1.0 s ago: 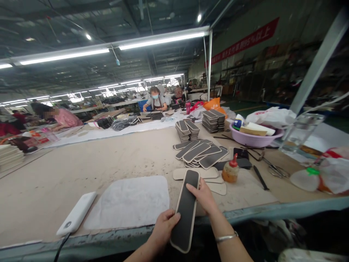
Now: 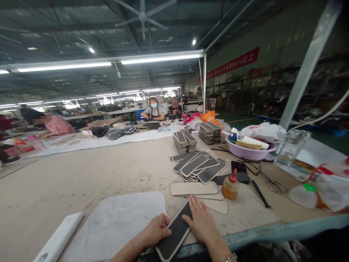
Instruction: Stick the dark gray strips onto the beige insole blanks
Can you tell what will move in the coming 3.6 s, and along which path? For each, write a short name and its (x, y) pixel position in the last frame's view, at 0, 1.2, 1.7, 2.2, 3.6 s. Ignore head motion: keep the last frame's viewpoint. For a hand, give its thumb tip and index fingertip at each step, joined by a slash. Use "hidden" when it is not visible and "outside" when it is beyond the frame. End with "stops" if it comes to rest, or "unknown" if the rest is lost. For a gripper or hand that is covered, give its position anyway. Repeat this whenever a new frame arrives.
beige insole with dark gray strip: (177, 229) (207, 149) (212, 165) stops
beige insole blank: (195, 188) (195, 188) (199, 186) (201, 189) (199, 200)
left hand: (169, 234)/(168, 225) (202, 148)/(200, 147) (193, 184)/(192, 175) (191, 203)/(190, 185) (203, 238)/(199, 219)
right hand: (183, 216)/(189, 198) (198, 209)/(197, 206) (199, 211)/(196, 206) (196, 209)/(193, 203) (221, 188)/(246, 184)

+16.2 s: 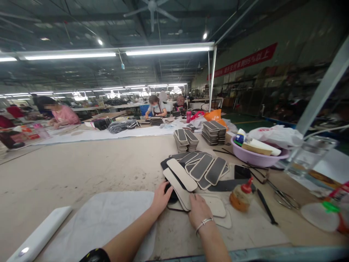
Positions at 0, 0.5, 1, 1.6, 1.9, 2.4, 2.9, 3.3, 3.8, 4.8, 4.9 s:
left hand: (172, 187)/(171, 182) (163, 229)/(164, 206) (164, 225)/(165, 214) unknown
right hand: (195, 212)/(191, 195) (194, 206)/(195, 192) (227, 229)/(225, 216) unknown

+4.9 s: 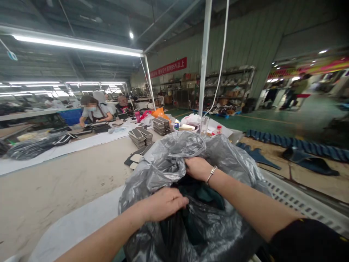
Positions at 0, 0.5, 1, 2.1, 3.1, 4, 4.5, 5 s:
gray plastic bag: (191, 200) (197, 195) (207, 205) (211, 198) (217, 205) (217, 205) (217, 205) (206, 195)
stack of dark gray strips: hidden (184, 186) (189, 194) (212, 182) (204, 206) (194, 203) (198, 174) (120, 175)
left hand: (187, 201)/(187, 211) (173, 174)/(176, 160) (182, 171)/(184, 162) (188, 177)/(191, 173) (192, 179)/(201, 182) (186, 176)/(203, 179) (198, 191)/(198, 188) (117, 160)/(128, 163)
right hand: (185, 168)/(184, 163) (197, 206)/(183, 193) (202, 191)/(194, 172) (218, 186)/(215, 178) (222, 191)/(216, 179) (219, 178)/(216, 175) unknown

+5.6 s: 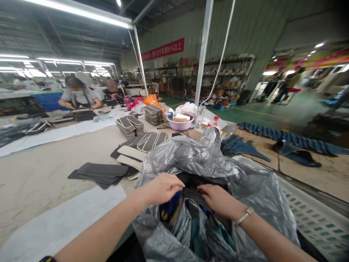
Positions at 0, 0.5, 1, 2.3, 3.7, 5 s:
gray plastic bag: (210, 207) (206, 204) (206, 204) (205, 196) (208, 209) (208, 209)
small bunch of dark gray strips: (194, 195) (189, 175) (194, 181) (226, 177) (94, 182) (94, 182)
dark gray strip: hidden hidden hidden (219, 228) (211, 238) (224, 143)
dark gray strip: hidden hidden hidden (202, 197) (202, 197) (204, 164)
left hand: (178, 185)/(181, 182) (178, 186)/(183, 163) (175, 170)/(174, 167) (171, 210)/(182, 188) (121, 152)/(119, 147) (204, 174)/(203, 167)
right hand: (205, 198)/(196, 194) (194, 181)/(191, 172) unknown

